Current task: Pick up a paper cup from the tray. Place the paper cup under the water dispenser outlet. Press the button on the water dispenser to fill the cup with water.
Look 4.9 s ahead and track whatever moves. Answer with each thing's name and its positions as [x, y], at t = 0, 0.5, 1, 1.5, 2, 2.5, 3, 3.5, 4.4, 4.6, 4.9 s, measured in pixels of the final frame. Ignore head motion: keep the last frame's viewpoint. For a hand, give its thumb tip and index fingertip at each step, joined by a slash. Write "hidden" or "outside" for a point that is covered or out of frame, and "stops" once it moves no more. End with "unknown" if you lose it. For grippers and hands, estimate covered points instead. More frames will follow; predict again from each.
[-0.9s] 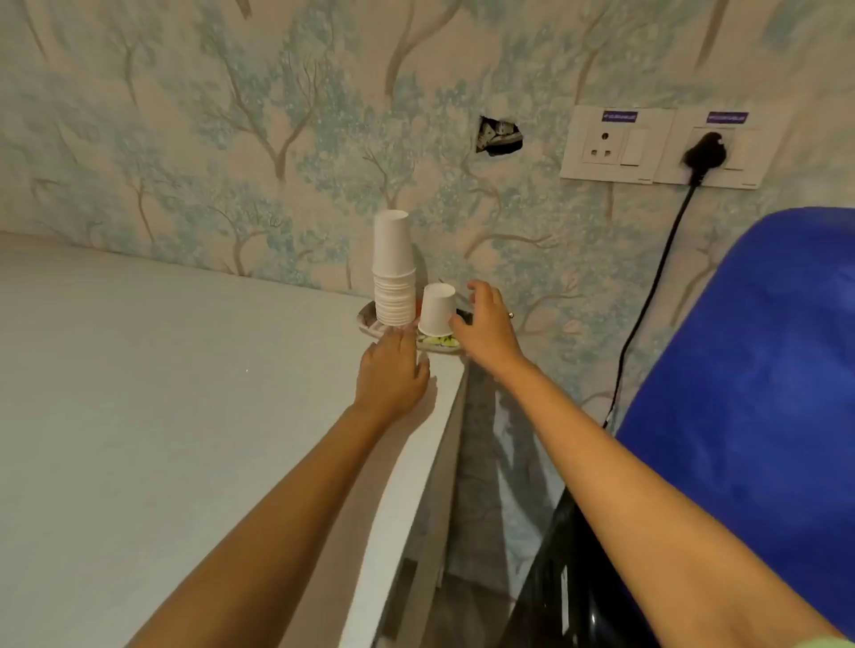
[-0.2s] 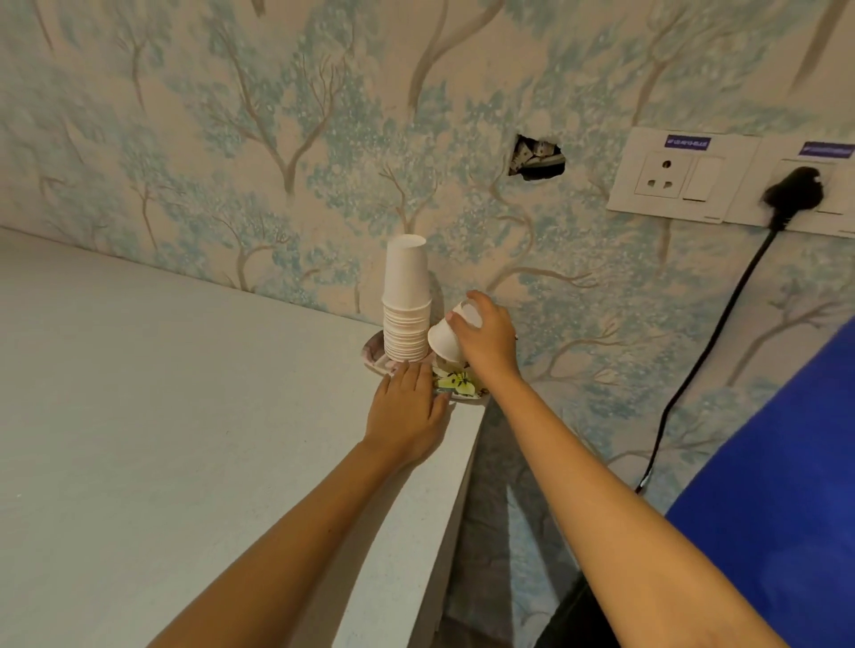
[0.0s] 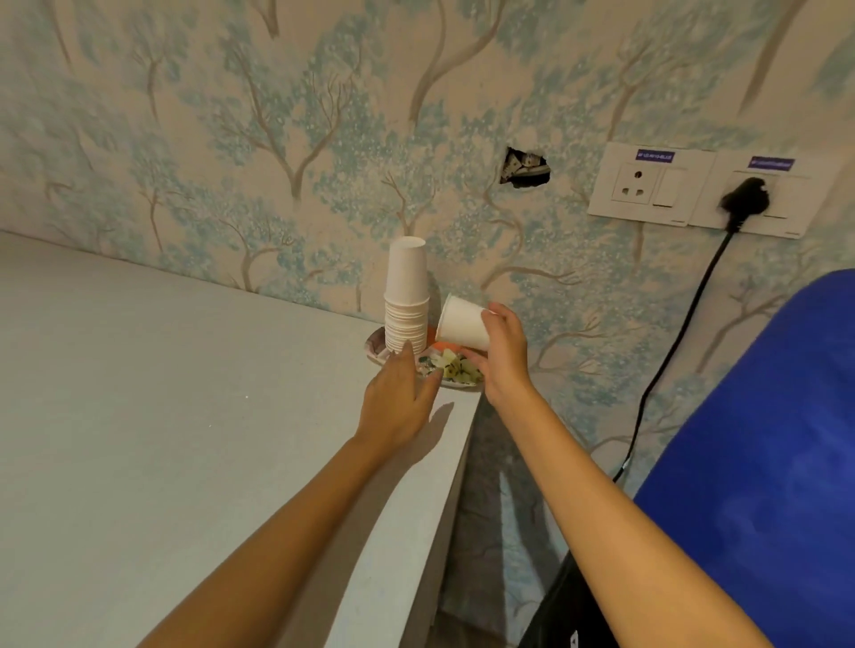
white paper cup: [464, 323] [458, 461] outside outside outside outside outside stops
left hand: [441, 369]/[428, 340] [479, 474]/[456, 408] outside outside outside outside outside outside outside outside outside
right hand: [483, 319]/[483, 313] [480, 489]/[460, 474] outside outside outside outside outside outside outside stops

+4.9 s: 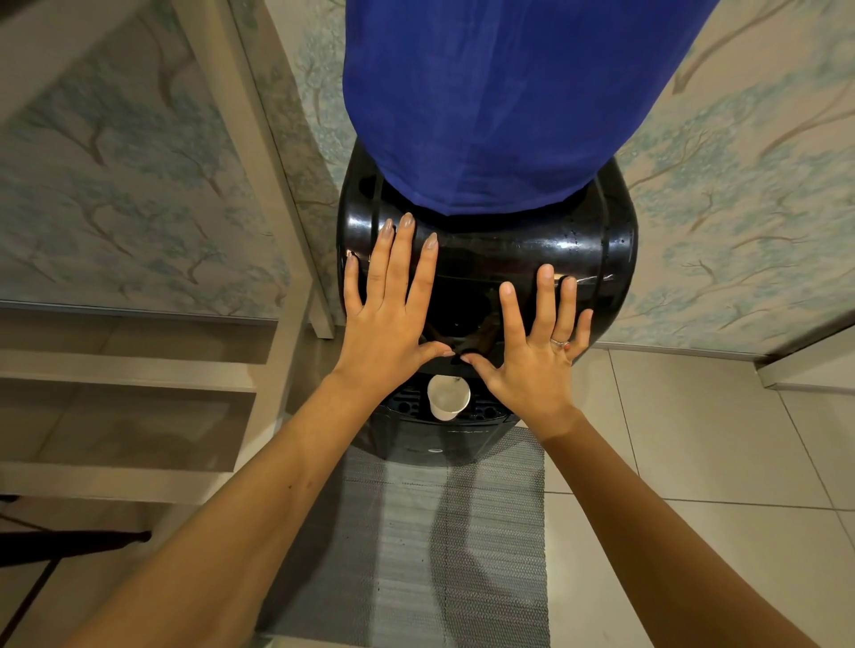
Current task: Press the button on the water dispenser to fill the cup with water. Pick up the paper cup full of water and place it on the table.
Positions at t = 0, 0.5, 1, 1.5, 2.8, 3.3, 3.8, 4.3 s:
white paper cup: [448, 397] [448, 397] [448, 397] [448, 397] [449, 406] [470, 422] [754, 80] hidden
left hand: [449, 352]/[422, 235] [449, 348]/[422, 233] [450, 349]/[424, 234] [449, 338]/[428, 243] [442, 423]/[438, 390] [465, 442]/[457, 387] outside unknown
right hand: [468, 349]/[513, 278] [466, 349]/[512, 276] [467, 350]/[514, 276] [460, 362]/[512, 278] [440, 428]/[451, 393] [461, 452]/[476, 389] unknown

